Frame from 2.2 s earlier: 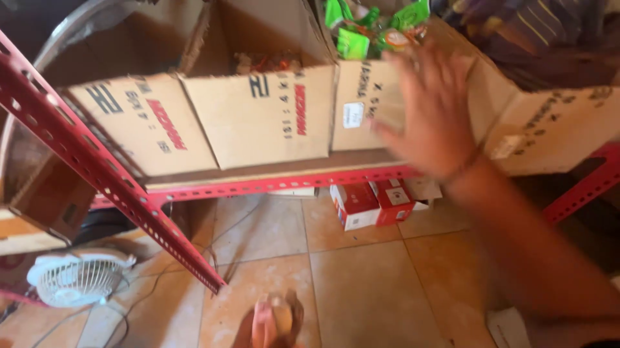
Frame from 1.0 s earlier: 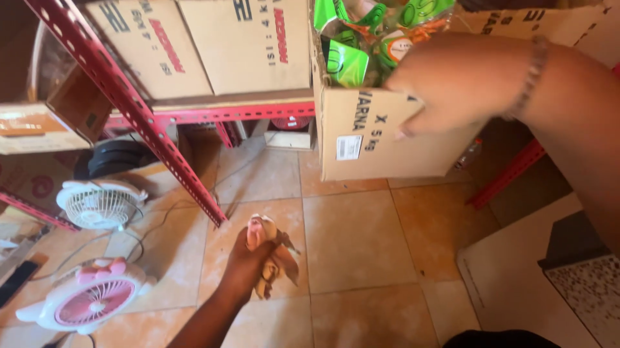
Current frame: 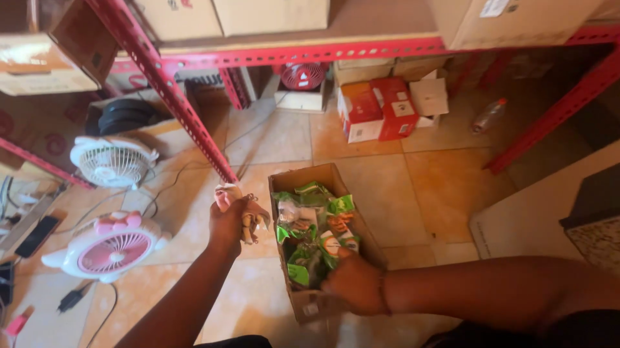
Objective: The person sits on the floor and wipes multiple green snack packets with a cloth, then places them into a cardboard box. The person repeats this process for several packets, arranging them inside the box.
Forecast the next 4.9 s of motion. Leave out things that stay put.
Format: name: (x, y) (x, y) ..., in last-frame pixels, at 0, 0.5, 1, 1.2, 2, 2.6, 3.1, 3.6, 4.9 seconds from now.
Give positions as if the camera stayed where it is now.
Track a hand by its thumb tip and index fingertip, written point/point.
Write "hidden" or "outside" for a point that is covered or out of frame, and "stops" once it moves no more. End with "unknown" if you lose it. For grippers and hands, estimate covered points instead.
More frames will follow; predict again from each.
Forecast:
open cardboard box of green packets: (320, 242) (307, 219) (305, 211) stops
pink and cream cloth: (242, 211) (280, 227) (303, 217) (345, 235) (382, 232) (389, 230) (387, 234) (325, 265) (325, 220)
green and clear plastic packet: hidden hidden hidden hidden (296, 211) (296, 211) (290, 212) (290, 224) (314, 211)
left hand: (243, 199)/(243, 198) (284, 228)/(273, 222) (320, 220)/(303, 206) (334, 216)/(346, 221) (315, 247)/(306, 220) (307, 234)/(291, 209) (292, 235)/(286, 218) (282, 235)/(270, 214) (310, 232)/(314, 232)
right hand: (338, 297)/(336, 292) (308, 291)/(308, 288) (356, 256)/(361, 237) (338, 246)/(334, 213) (379, 236)/(372, 217) (384, 233)/(381, 216) (381, 235)/(380, 225) (331, 269)/(331, 273) (326, 245)/(321, 215)

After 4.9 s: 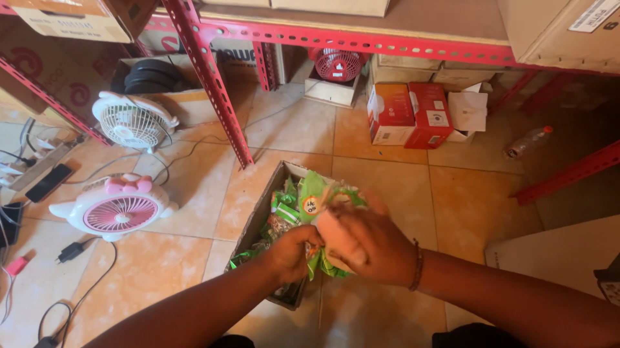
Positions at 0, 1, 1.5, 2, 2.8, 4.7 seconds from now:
pink and cream cloth: (339, 232) (331, 238) (401, 195) (377, 218) (341, 273) (323, 251)
green and clear plastic packet: (327, 220) (352, 243) (345, 217) (338, 186) (341, 246) (332, 216)
left hand: (320, 241)/(323, 242) (332, 258)/(349, 237) (324, 253)/(339, 208) (340, 223)/(339, 201) (342, 245)/(349, 225) (323, 234)/(319, 229)
right hand: (335, 260)/(336, 226) (330, 262)/(315, 248) (395, 202)/(392, 178) (344, 238)/(364, 185) (346, 307)/(305, 289) (328, 299)/(328, 283)

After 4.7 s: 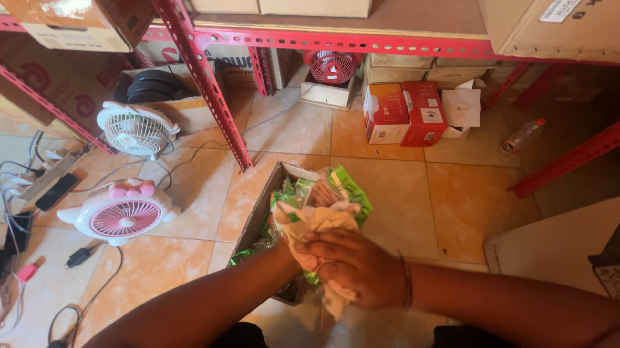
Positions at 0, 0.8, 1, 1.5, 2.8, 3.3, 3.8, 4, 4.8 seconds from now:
pink and cream cloth: (318, 244) (399, 174) (383, 181) (366, 144) (411, 157) (428, 222) (433, 259) (477, 256) (416, 276)
green and clear plastic packet: (327, 213) (348, 168) (362, 173) (358, 204) (385, 162) (390, 203) (386, 232) (372, 221) (423, 241)
left hand: (320, 231)/(316, 226) (365, 181)/(371, 172) (375, 189)/(381, 179) (363, 195)/(373, 181) (350, 167)/(370, 160) (373, 203)/(378, 195) (370, 212)/(376, 219) (367, 214)/(368, 221) (378, 234)/(381, 222)
right hand: (323, 288)/(323, 273) (387, 193)/(381, 177) (386, 240)/(380, 216) (374, 201)/(365, 171) (393, 148)/(373, 147) (409, 196)/(429, 214) (416, 253)/(431, 237) (446, 250)/(456, 243) (431, 251)/(434, 254)

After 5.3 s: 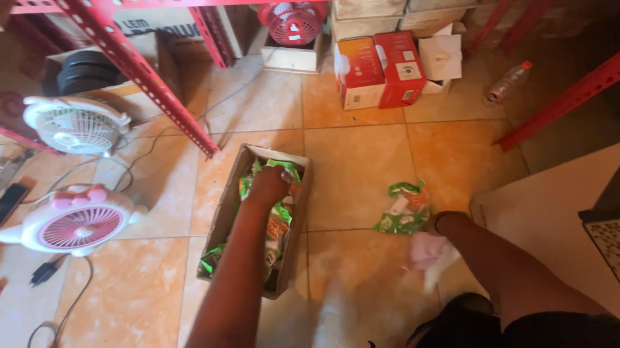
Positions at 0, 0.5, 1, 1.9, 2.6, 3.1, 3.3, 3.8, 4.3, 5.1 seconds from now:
pink and cream cloth: (429, 254) (429, 219) (383, 192) (322, 239) (299, 303) (267, 333) (276, 299) (260, 327) (317, 259) (330, 277)
green and clear plastic packet: (274, 232) (257, 240) (278, 221) (280, 299) (280, 303) (270, 303) (277, 311) (294, 283) outside (265, 293)
left hand: (285, 179)/(285, 179) (257, 238)/(259, 218) (273, 202)/(272, 194) (262, 245)/(307, 225) (278, 231)/(324, 243) (268, 225)/(311, 244) (280, 224)/(315, 237) (352, 240)/(369, 256) (302, 268)/(319, 273) (251, 211)/(259, 205)
right hand: (427, 221)/(439, 217) (433, 220)/(437, 205) (396, 178)/(392, 172) (334, 279)/(318, 238) (314, 332)/(301, 310) outside outside/(276, 316) (310, 279)/(299, 244) (318, 262)/(292, 243) (301, 275)/(307, 238)

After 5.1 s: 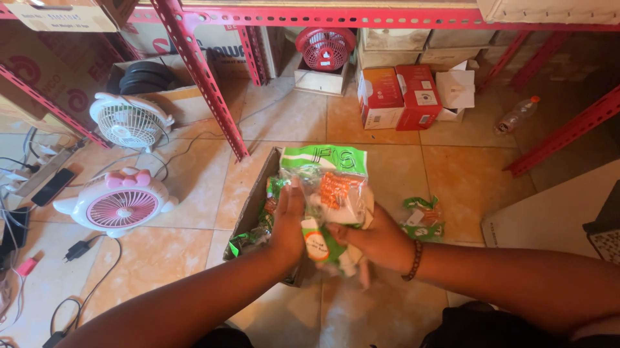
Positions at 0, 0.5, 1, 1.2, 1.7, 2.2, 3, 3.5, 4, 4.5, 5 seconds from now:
pink and cream cloth: (358, 237) (336, 215) (345, 218) (373, 183) (344, 244) (370, 213) (342, 241) (356, 196) (341, 203) (371, 239) (464, 247)
green and clear plastic packet: (327, 201) (315, 196) (328, 238) (339, 247) (304, 209) (324, 190) (347, 198) (344, 209) (318, 202) (318, 214) (358, 197)
left hand: (297, 178)/(297, 183) (314, 193)/(324, 195) (316, 204)/(354, 223) (335, 223)/(366, 219) (286, 189)/(312, 187) (318, 195)/(330, 191) (348, 219)/(334, 199) (343, 219)/(340, 199) (301, 195)/(315, 193) (304, 198)/(317, 202) (351, 194)/(344, 195)
right hand: (335, 232)/(341, 204) (331, 239)/(335, 207) (358, 227)/(342, 203) (384, 196)/(365, 160) (343, 214)/(333, 222) (335, 217)/(344, 191) (355, 222)/(354, 185) (342, 230)/(356, 196) (346, 251)/(347, 232) (390, 244)/(381, 230) (440, 246)/(434, 232)

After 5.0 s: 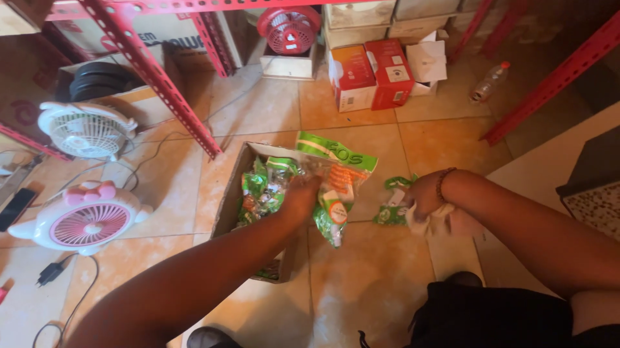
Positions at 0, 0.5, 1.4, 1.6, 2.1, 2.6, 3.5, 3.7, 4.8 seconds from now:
pink and cream cloth: (441, 221) (461, 219) (458, 230) (464, 236) (459, 231) (459, 228) (346, 169) (310, 175) (363, 184)
green and clear plastic packet: (332, 184) (354, 188) (360, 187) (355, 197) (355, 197) (355, 197) (355, 197) hidden hidden
green and clear plastic packet: (227, 242) (227, 242) (227, 242) (227, 242) (227, 242) (238, 241) (275, 198) (287, 218) (303, 218)
left hand: (325, 181)/(318, 183) (350, 181)/(343, 191) (356, 199)/(361, 181) (309, 197)/(313, 183) (244, 249)/(240, 232) (241, 235)/(243, 230) (277, 195)/(258, 186) (293, 216)/(285, 192) (295, 226)/(292, 199)
right hand: (418, 224)/(411, 210) (439, 215)/(435, 204) (437, 224)/(433, 214) (442, 230)/(437, 219) (438, 226)/(435, 216) (441, 222)/(435, 214) (345, 163)/(351, 111) (304, 207)/(305, 160) (351, 156)/(342, 160)

